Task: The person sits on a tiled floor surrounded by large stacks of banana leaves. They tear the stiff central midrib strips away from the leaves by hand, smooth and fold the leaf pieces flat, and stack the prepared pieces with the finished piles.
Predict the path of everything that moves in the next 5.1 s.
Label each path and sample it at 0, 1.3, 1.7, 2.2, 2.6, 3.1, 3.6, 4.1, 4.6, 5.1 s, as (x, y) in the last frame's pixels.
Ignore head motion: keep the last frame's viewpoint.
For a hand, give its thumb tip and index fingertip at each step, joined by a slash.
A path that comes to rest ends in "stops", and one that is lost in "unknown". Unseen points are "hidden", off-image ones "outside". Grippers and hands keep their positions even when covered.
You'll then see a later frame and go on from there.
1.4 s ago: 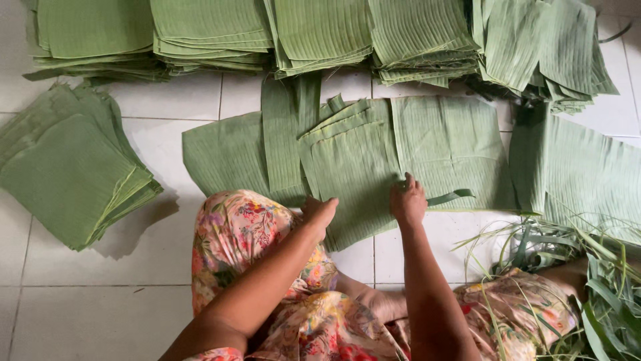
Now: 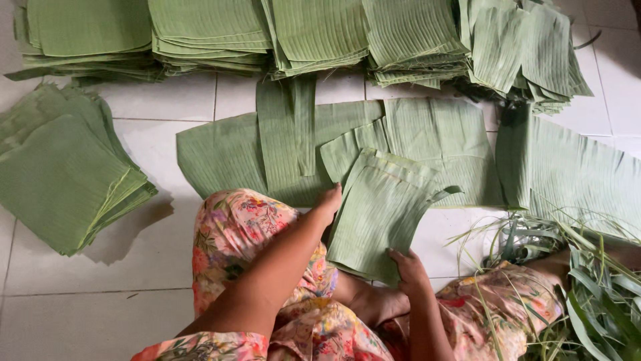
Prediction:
bunch of square banana leaf pieces: (381, 216) (374, 174) (231, 101) (91, 163) (89, 165) (106, 181) stops
narrow rectangular banana leaf piece: (277, 138) (277, 138) (277, 138) (277, 138) (277, 138) (280, 138) (351, 193) (352, 190) (414, 201) (384, 204)
slim banana leaf piece: (304, 125) (304, 125) (304, 125) (304, 125) (304, 125) (306, 124) (336, 203) (341, 207) (364, 228) (347, 240)
left hand: (343, 176)/(343, 186) (340, 187)/(342, 176) (164, 131)/(160, 115) (77, 197)/(61, 190) (72, 220)/(25, 210) (231, 173)/(217, 155) (338, 185)/(340, 183) (349, 194)/(352, 192) (352, 189)/(359, 169) (338, 180)/(343, 167)
right hand: (393, 259)/(393, 242) (389, 213)/(389, 211) (388, 217)/(388, 213) (393, 212)/(392, 210) (309, 177)/(340, 157) (318, 168)/(329, 162) (381, 222)/(375, 223) (388, 228)/(377, 228) (449, 238)/(448, 235) (401, 259)/(400, 259)

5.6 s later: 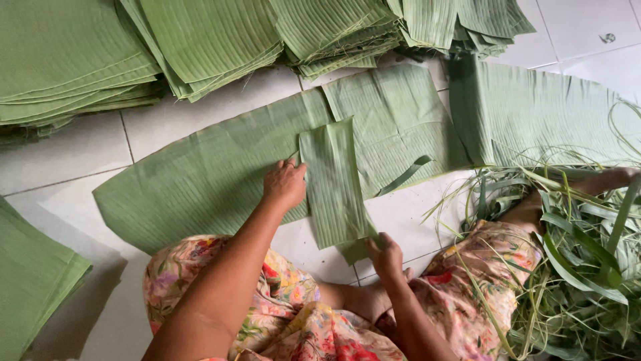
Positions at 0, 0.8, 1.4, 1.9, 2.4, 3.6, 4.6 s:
narrow rectangular banana leaf piece: (334, 183) (344, 198) (426, 182) (554, 3) (486, 11) stops
long banana leaf: (275, 150) (275, 150) (275, 150) (275, 150) (275, 150) (396, 154) (417, 166)
left hand: (300, 182)/(303, 168) (332, 225)/(332, 207) (328, 205)/(325, 188) (320, 204)/(318, 189) (324, 219)/(322, 201) (314, 183)/(314, 164) (303, 167)/(283, 139)
right hand: (367, 238)/(373, 235) (381, 248)/(373, 244) (472, 211)/(472, 202) (559, 59)/(579, 43) (424, 139)/(432, 129) (417, 194)/(409, 198) (407, 239)/(401, 245)

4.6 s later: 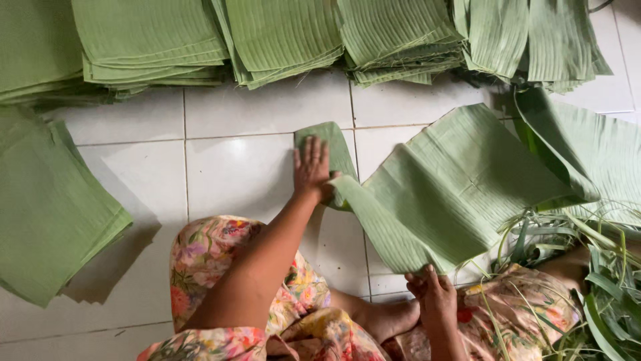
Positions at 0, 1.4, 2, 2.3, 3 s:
long banana leaf: (456, 191) (437, 187) (432, 181) (434, 178) (472, 200)
small banana leaf tip piece: (329, 152) hidden (502, 43) stops
right hand: (429, 266)/(421, 271) (394, 253)/(388, 257) (378, 238)/(372, 242) (410, 232)/(402, 232) (489, 283)/(487, 280)

